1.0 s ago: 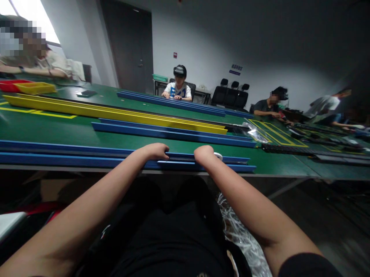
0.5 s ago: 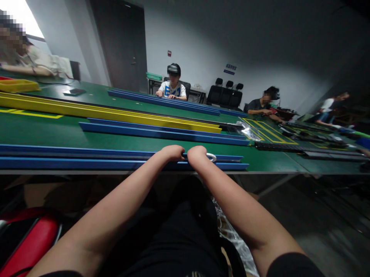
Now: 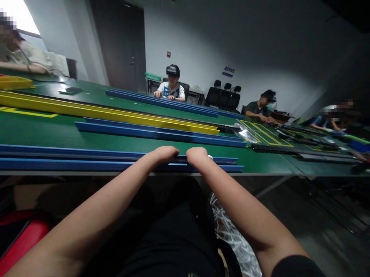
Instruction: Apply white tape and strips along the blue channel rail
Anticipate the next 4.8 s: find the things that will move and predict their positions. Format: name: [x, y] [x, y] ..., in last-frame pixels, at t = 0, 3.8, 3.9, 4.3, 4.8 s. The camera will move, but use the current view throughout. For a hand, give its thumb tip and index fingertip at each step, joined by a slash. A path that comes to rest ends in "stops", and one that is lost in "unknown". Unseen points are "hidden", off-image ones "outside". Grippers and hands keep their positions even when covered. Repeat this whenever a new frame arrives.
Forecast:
long blue channel rail: [104, 160] [78, 160] [80, 160] stops
left hand: [177, 160]/[175, 159] [161, 160]/[159, 156] [161, 160]/[160, 157] [183, 162]/[182, 159] [182, 161]/[178, 159]

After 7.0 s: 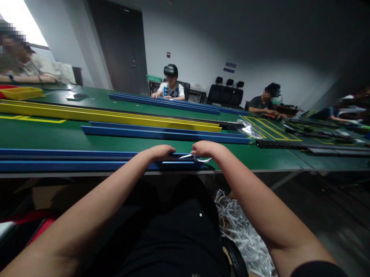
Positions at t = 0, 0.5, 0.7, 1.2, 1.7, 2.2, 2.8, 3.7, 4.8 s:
long blue channel rail: [81, 162] [78, 160] [77, 160] [74, 160] [78, 160] [77, 161] [85, 160] [79, 160] [67, 161]
white tape roll: [203, 157] [213, 154] [216, 153] [212, 155] [211, 155] [215, 153] [217, 154] [207, 147] [195, 145]
left hand: [174, 159]/[172, 157] [169, 158]/[167, 156] [169, 158]/[167, 156] [169, 159]/[167, 156] [169, 158]/[167, 156] [169, 159]/[167, 156] [182, 159]/[180, 156] [185, 158]/[183, 155] [166, 167]/[164, 153]
right hand: [191, 154]/[196, 154] [196, 158]/[201, 155] [197, 159]/[203, 158] [197, 158]/[201, 156] [197, 157]/[200, 154] [203, 150]/[208, 145] [205, 150]/[207, 149] [206, 152]/[203, 150] [200, 153]/[198, 147]

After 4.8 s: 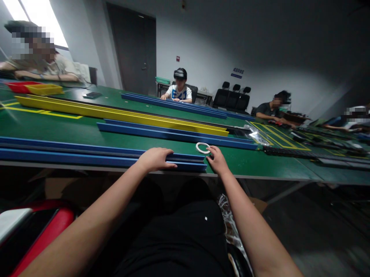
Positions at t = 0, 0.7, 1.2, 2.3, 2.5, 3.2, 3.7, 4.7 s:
long blue channel rail: [88, 155] [89, 154] [91, 154] [124, 156] [122, 156] [115, 156] [136, 159] [137, 159]
white tape roll: [203, 148] [194, 146] stops
left hand: [176, 167]/[174, 153] [177, 166]/[174, 153] [169, 159]/[163, 154] [211, 159]/[204, 159] [205, 160]/[201, 159] [165, 151]/[161, 156] [200, 155]/[194, 157] [170, 156]/[164, 157]
right hand: [208, 156]/[207, 149] [209, 153]/[205, 152] [173, 155]/[178, 156] [219, 158]/[217, 158] [211, 157]/[211, 157] [170, 154]/[175, 155] [204, 157]/[206, 160] [177, 155]/[180, 156]

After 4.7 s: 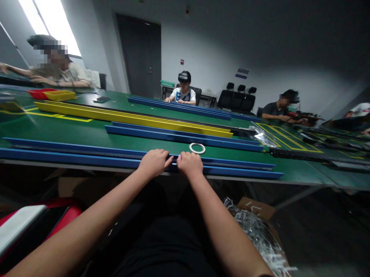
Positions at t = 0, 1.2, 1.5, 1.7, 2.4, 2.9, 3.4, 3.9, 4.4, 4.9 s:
long blue channel rail: [142, 160] [168, 162] [169, 162] [171, 161] [185, 164] [218, 166] [221, 166] [224, 166] [251, 168] [253, 169]
left hand: [173, 158]/[167, 159] [216, 160]/[209, 159] [215, 165]/[210, 160] [198, 160]/[194, 158] [168, 155]/[162, 158] [209, 159]/[200, 160] [172, 152]/[163, 157] [169, 156]/[160, 158] [202, 159]/[193, 160] [199, 163]/[192, 160]
right hand: [180, 156]/[183, 158] [222, 160]/[220, 159] [222, 157]/[222, 160] [212, 157]/[214, 161] [181, 157]/[186, 159] [219, 160]/[219, 160] [200, 158]/[204, 160] [187, 159]/[193, 159] [220, 161]/[221, 160] [202, 160]/[205, 161]

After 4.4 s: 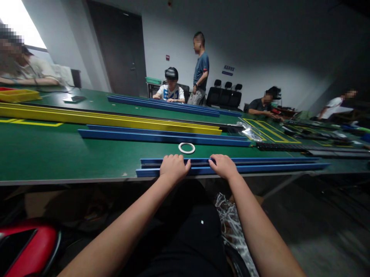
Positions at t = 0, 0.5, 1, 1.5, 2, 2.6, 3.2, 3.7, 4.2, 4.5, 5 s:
long blue channel rail: [240, 165] [242, 166] [250, 167] [256, 167] stops
left hand: [191, 160]/[182, 162] [187, 165]/[180, 162] [171, 160]/[162, 163] [181, 161]/[174, 163] [176, 163]/[174, 162] [166, 170]/[165, 157] [165, 171]/[163, 156] [165, 171]/[163, 157] stops
right hand: [210, 160]/[211, 159] [190, 161]/[195, 162] [188, 160]/[193, 162] [196, 160]/[199, 161] [178, 161]/[179, 161] [179, 162]/[179, 160] [165, 169]/[163, 168] stops

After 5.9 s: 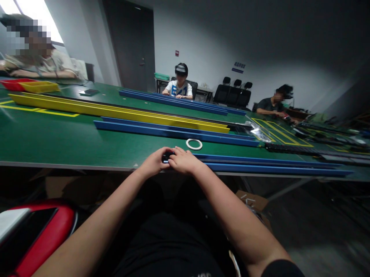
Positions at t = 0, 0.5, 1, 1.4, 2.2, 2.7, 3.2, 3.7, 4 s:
left hand: [172, 164]/[174, 153] [173, 166]/[173, 152] [174, 166]/[169, 151] [173, 166]/[167, 153] stops
right hand: [169, 160]/[170, 160] [172, 161]/[173, 161] [173, 159]/[172, 153] [171, 155]/[173, 154] [171, 155]/[174, 155] [171, 156]/[169, 152] [173, 159]/[168, 159] [174, 160]/[173, 160] [176, 157]/[174, 157]

